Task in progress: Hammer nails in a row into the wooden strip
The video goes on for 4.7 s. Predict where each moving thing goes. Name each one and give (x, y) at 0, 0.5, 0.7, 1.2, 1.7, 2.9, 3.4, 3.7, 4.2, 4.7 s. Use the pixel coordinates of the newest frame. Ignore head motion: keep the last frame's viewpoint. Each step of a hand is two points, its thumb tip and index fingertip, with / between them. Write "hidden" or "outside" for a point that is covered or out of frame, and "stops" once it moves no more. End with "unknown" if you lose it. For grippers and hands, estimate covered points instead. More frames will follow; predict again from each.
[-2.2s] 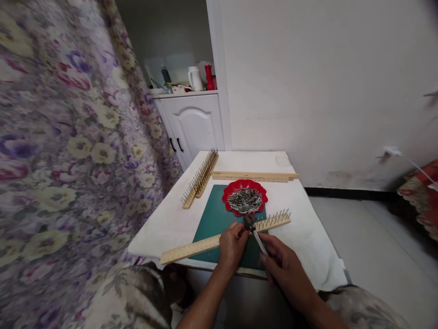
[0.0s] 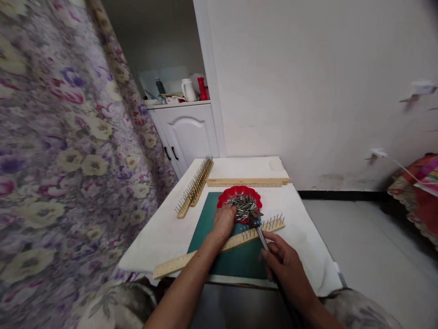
claw hammer: (265, 245) (266, 244) (266, 244) (265, 243) (266, 243) (265, 246) (268, 245) (268, 244) (259, 248) (251, 251)
steel nail: hidden hidden hidden hidden hidden (250, 255) (237, 234) stops
left hand: (235, 214)/(236, 215) (237, 212)/(237, 215) (234, 211)/(236, 212) (238, 210)/(239, 212) (231, 211)/(235, 212) (243, 248)/(244, 251) (236, 233)/(239, 238) (237, 234)/(239, 238) (237, 235)/(239, 239) (237, 236)/(237, 243)
right hand: (262, 248)/(259, 234) (263, 246)/(260, 233) (263, 246)/(260, 232) (262, 246)/(259, 232) (262, 246)/(261, 230) (261, 251)/(262, 231) (262, 249)/(263, 229) (263, 248)/(263, 230) (255, 253)/(254, 235) (247, 258)/(245, 239)

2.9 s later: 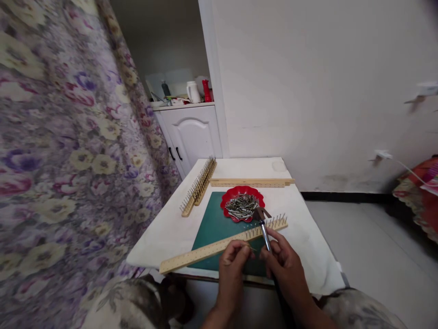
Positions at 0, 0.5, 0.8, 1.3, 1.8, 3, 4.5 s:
claw hammer: (268, 243) (271, 242) (270, 241) (262, 245) (254, 248) (252, 251) (275, 234)
steel nail: (253, 251) (240, 232) (241, 232) (242, 232) (242, 234) (241, 236) hidden
left hand: (246, 245)/(247, 248) (240, 231)/(242, 236) (240, 232)/(242, 236) (240, 233)/(242, 237) (240, 234)/(240, 241) (239, 235)/(239, 242) (240, 205)/(242, 208)
right hand: (263, 247)/(265, 229) (264, 245)/(266, 227) (265, 244)/(266, 228) (258, 250)/(257, 233) (250, 254)/(248, 236) (249, 256)/(247, 239) (272, 238)/(271, 223)

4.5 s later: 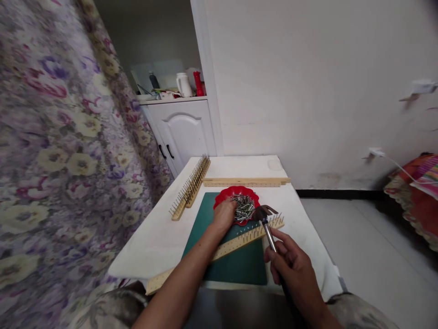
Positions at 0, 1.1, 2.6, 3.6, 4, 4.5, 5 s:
claw hammer: (272, 243) (263, 254) (261, 252) (253, 263) (254, 265) (255, 264) (263, 254)
steel nail: hidden (250, 267) (237, 241) stops
left hand: (235, 208)/(236, 211) (239, 268)/(243, 276) (237, 242)/(240, 246) (237, 244)/(239, 248) (237, 244)/(239, 249) (237, 244)/(238, 250) (238, 245)/(241, 248)
right hand: (269, 248)/(268, 230) (257, 262)/(259, 240) (258, 260)/(258, 239) (249, 277)/(244, 250) (251, 277)/(246, 252) (251, 277)/(246, 251) (260, 262)/(258, 242)

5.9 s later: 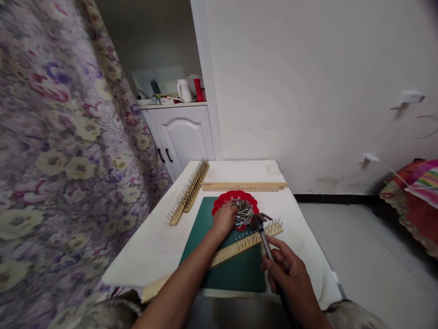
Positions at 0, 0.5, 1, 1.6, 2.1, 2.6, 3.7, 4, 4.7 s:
claw hammer: (268, 249) (268, 250) (267, 250) (268, 252) (263, 257) (262, 257) (248, 266) stops
steel nail: hidden hidden (223, 222) (253, 262) (254, 266) (232, 247) stops
left hand: (234, 216)/(237, 216) (236, 214)/(237, 218) (223, 224)/(226, 225) (250, 267)/(249, 262) (249, 266)/(248, 264) (230, 247)/(233, 250) (231, 246)/(234, 252) stops
right hand: (264, 255)/(263, 237) (265, 255)/(263, 238) (261, 255)/(262, 235) (261, 257)/(264, 234) (257, 262)/(258, 241) (257, 264)/(258, 242) (244, 277)/(242, 253) stops

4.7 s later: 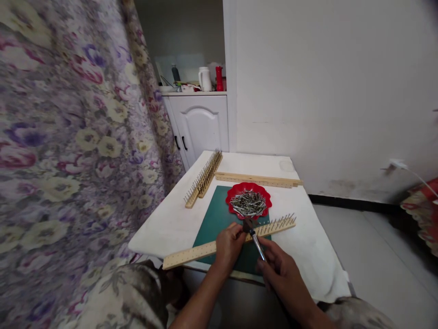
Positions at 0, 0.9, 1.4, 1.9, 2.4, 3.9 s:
claw hammer: (260, 250) (281, 238) (281, 237) (284, 233) (282, 236) (272, 246)
steel nail: hidden hidden hidden (247, 219) (268, 244) (247, 235)
left hand: (244, 232)/(244, 240) (242, 210)/(245, 210) (244, 205)/(245, 208) (247, 220)/(248, 223) (265, 245)/(262, 244) (246, 236)/(248, 240)
right hand: (258, 260)/(254, 240) (278, 241)/(276, 226) (280, 240)/(276, 225) (278, 238)/(281, 220) (278, 242)/(279, 223) (269, 254)/(267, 235)

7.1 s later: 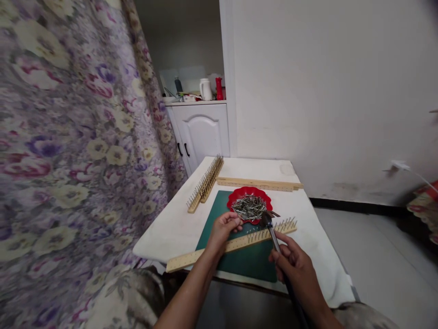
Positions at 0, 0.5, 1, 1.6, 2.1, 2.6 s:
steel nail: (242, 222) (248, 209) hidden hidden hidden hidden
left hand: (242, 219)/(240, 219) (246, 211)/(247, 210) (242, 214)/(244, 214) (240, 209)/(242, 211) (245, 211)/(247, 212) (245, 211)/(246, 213)

